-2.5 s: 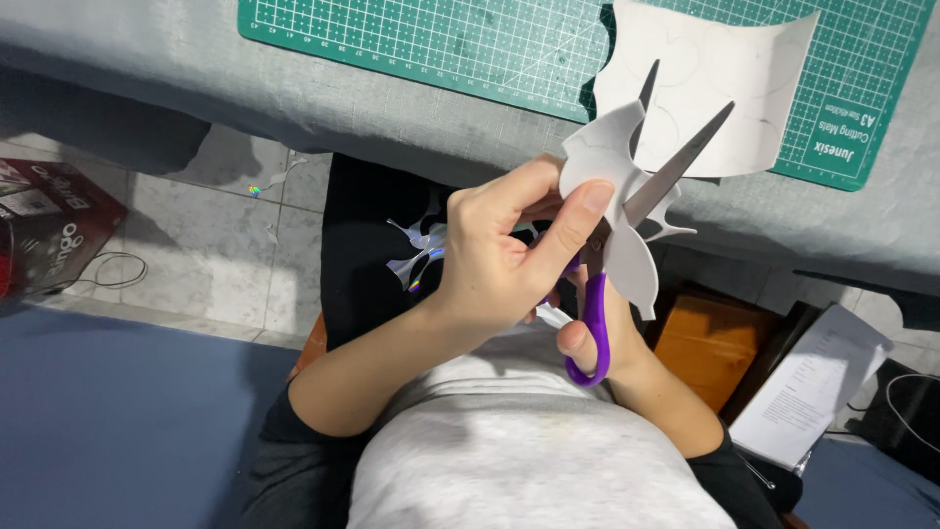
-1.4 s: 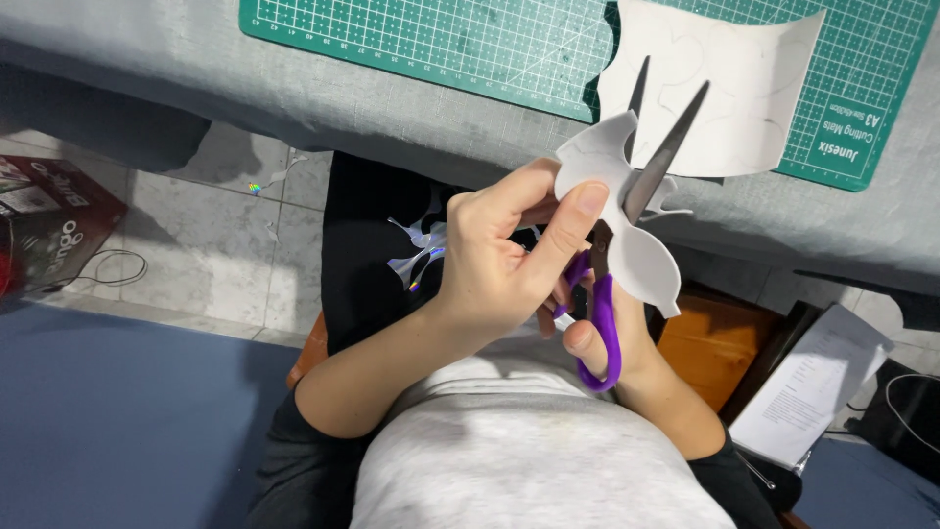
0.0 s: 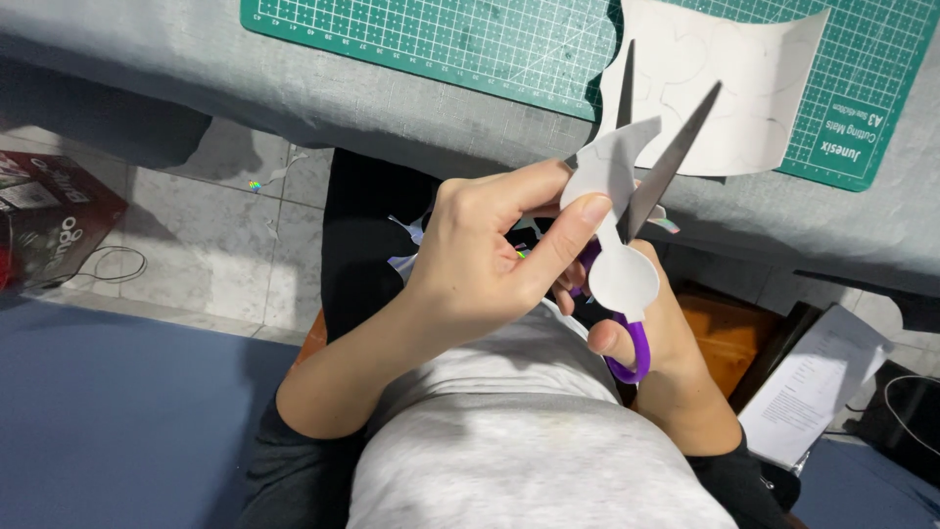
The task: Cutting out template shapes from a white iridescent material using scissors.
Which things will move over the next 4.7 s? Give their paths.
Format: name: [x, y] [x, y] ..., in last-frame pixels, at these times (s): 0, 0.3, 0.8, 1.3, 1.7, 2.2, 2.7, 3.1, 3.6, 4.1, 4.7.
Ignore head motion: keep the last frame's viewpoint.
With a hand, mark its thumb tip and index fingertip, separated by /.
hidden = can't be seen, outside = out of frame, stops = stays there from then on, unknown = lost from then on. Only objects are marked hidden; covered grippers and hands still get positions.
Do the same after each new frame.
purple-handled scissors: [620, 242] [622, 244] [619, 244] [619, 245] [620, 252] [616, 253] [619, 254] [622, 260] [626, 262] [628, 261] [614, 257]
small white rounded cutout: [608, 213] [602, 216] [595, 213] [593, 220] [587, 227] [584, 227] [581, 231] [576, 242] [577, 250] [577, 254] [587, 253]
left hand: [600, 208]/[606, 212] [597, 209]/[584, 227] [591, 197]/[584, 204] [592, 206]/[579, 216] [587, 212]/[570, 215] [586, 198]/[582, 198] [588, 211]/[584, 205] [587, 219]/[583, 210] [588, 231]/[583, 221] [588, 234]/[578, 234] [595, 219]/[594, 215]
right hand: [612, 345]/[568, 289] [605, 347]/[583, 312] [597, 340]/[578, 307] [602, 346]/[580, 300] [592, 348]/[608, 317] [599, 349]/[604, 310] [605, 349]/[612, 311] [614, 359]/[621, 312] [618, 357]/[628, 310] [609, 360]/[642, 315] [594, 352]/[599, 310]

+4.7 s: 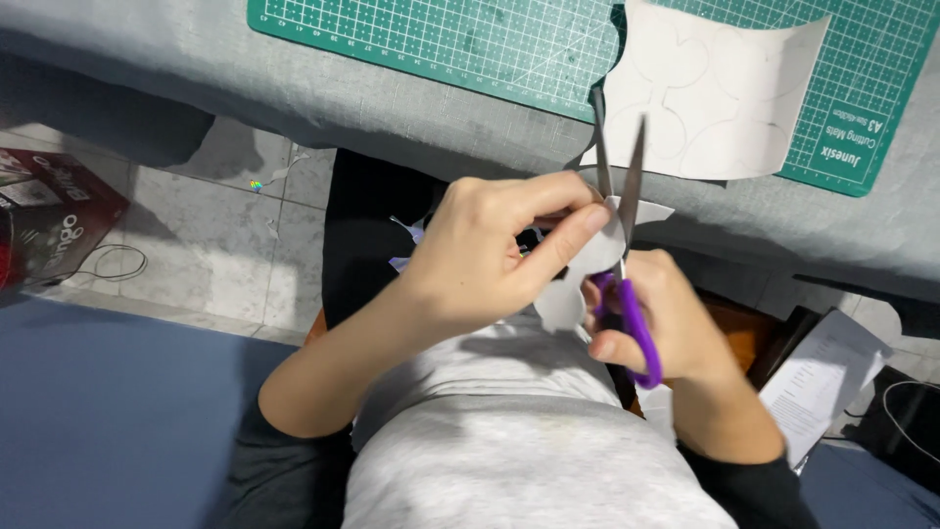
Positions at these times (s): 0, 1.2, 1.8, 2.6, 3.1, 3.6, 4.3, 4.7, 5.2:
purple-handled scissors: [617, 259] [606, 249] [614, 258] [614, 274] [694, 281] [740, 284] [896, 162] [873, 80] [817, 171]
small white rounded cutout: [590, 254] [583, 237] [554, 229] [549, 245] hidden hidden hidden hidden hidden
white sheet with traced outlines: [711, 94] [711, 94] [711, 94] [711, 94] [711, 94] [711, 94] [721, 136] [646, 205] [599, 137]
left hand: [598, 220]/[598, 216] [598, 219]/[581, 217] [578, 220]/[563, 224] [568, 235]/[560, 240] unknown
right hand: [596, 353]/[601, 311] [575, 330]/[572, 305] [598, 346]/[615, 303] [594, 357]/[638, 324] [642, 340]/[668, 329] [686, 335]/[682, 324] [760, 178]/[813, 186] [711, 116]/[784, 142] [697, 213]/[743, 216]

